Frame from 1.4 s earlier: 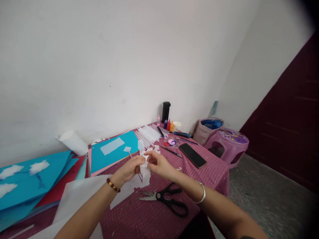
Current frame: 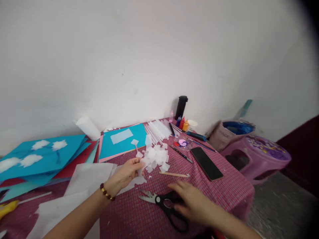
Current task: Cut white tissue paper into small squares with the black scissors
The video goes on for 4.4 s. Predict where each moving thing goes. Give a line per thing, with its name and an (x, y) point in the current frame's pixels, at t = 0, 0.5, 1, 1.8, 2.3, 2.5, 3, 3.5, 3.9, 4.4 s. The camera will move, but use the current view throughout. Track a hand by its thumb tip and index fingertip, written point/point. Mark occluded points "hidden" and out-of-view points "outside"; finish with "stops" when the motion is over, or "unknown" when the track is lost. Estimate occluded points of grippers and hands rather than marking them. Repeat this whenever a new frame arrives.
black scissors: (163, 202) (165, 195) (165, 172) (168, 163) stops
small white tissue strip: (140, 169) (137, 160) (143, 156) (150, 149) (151, 147) (151, 148) (152, 148) (151, 148) (153, 148) (155, 148)
left hand: (147, 164)/(143, 167) (139, 165)/(138, 165) (147, 158)/(147, 158) (155, 150)/(153, 152) (153, 147)/(149, 148) (155, 150)/(152, 150) (155, 151)/(152, 152) (152, 145)/(149, 147) (155, 150)/(151, 152) (154, 152)/(153, 152)
right hand: (174, 205)/(165, 187) (179, 207)/(164, 187) (175, 179)/(160, 173) (173, 165)/(164, 162) (175, 166)/(166, 162) (172, 165)/(164, 163) (171, 166)/(165, 164) (174, 163)/(167, 166) (172, 164)/(164, 164) (171, 168)/(165, 162)

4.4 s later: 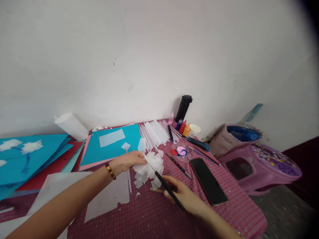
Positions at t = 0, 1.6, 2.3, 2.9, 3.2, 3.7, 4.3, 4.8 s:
black scissors: (163, 183) (168, 182) (163, 182) (163, 180) (165, 179) (166, 181) (165, 183) (160, 211)
small white tissue strip: (142, 144) (142, 144) (142, 144) (142, 144) (142, 144) (142, 144) (142, 149) (136, 161)
left hand: (146, 165)/(144, 165) (143, 161)/(151, 151) (146, 162)/(155, 153) (147, 163)/(156, 154) (144, 158)/(151, 151) (142, 145)/(151, 136) (140, 145)/(144, 146) unknown
right hand: (163, 193)/(157, 180) (175, 189)/(168, 190) (167, 188)/(159, 183) (166, 185)/(162, 189) (171, 183)/(161, 186) (176, 184)/(162, 188) (175, 184)/(162, 189) (174, 223)/(157, 216)

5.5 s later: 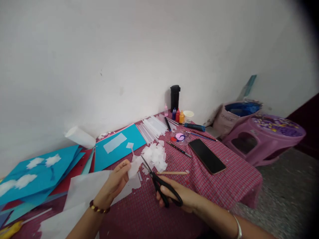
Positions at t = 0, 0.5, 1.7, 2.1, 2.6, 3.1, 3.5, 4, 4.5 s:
black scissors: (157, 181) (163, 176) (161, 166) (162, 166) (161, 166) stops
small white tissue strip: (135, 166) (147, 149) (144, 141) (143, 143) (133, 136) (138, 139) (141, 138) (137, 135) (140, 140)
left hand: (133, 164)/(129, 170) (139, 159)/(134, 163) (149, 153)/(145, 152) (146, 152)/(146, 153) (139, 146)/(136, 147) (146, 152)/(142, 152) (148, 151)/(144, 153) (142, 147)/(139, 148) (149, 152)/(146, 152)
right hand: (161, 188)/(155, 186) (159, 182)/(154, 175) (163, 168)/(160, 174) (162, 168)/(161, 174) (164, 169)/(159, 173) (161, 167)/(157, 172) stops

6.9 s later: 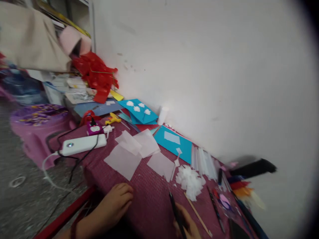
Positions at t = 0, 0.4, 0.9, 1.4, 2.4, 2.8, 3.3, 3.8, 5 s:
black scissors: (174, 208) (166, 209) (166, 211) (186, 227) outside stops
white tissue paper sheet: (161, 165) (161, 165) (161, 165) (162, 165) (151, 196) (150, 202) (154, 196) (151, 198) (150, 197)
left hand: (129, 200)/(134, 203) (126, 201)/(132, 202) (135, 190)/(139, 193) (159, 170)/(161, 176) (147, 205)/(149, 207) (130, 206)/(150, 196) (147, 200)/(159, 185) (145, 187)/(144, 186) (144, 184)/(146, 181)
right hand: (173, 220)/(170, 204) (166, 228)/(168, 206) (167, 232)/(170, 210) outside/(191, 231) (165, 228)/(162, 208) (166, 224)/(162, 217) (167, 210)/(164, 210) (167, 212)/(167, 196) (168, 202)/(167, 202)

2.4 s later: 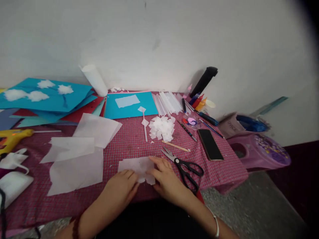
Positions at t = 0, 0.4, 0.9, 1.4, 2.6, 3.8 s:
white tissue paper sheet: (137, 169) (138, 172) (138, 166) (136, 168) (136, 166) (135, 119)
left hand: (133, 183)/(138, 181) (120, 196)/(132, 175) (131, 179)/(134, 160) (122, 173)/(123, 170) (122, 168)/(124, 163) (137, 119)/(137, 116)
right hand: (158, 181)/(147, 173) (157, 178)/(151, 178) (153, 169)/(151, 171) (154, 169)/(149, 158) (153, 161)/(151, 162) (191, 181)/(181, 167)

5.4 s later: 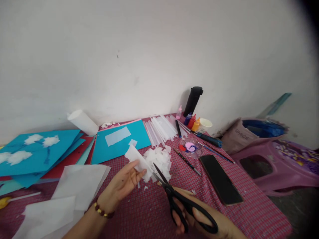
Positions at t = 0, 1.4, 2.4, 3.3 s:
black scissors: (174, 197) (172, 194) (166, 190) (166, 187)
white tissue paper sheet: (139, 161) (136, 160) (148, 167) (151, 174)
left hand: (140, 162)/(139, 159) (139, 161)/(136, 159) (145, 165)/(147, 162) (152, 174)/(152, 163)
right hand: (195, 212)/(169, 188) (190, 212)/(169, 189) (181, 194)/(162, 196) (175, 191)/(165, 217)

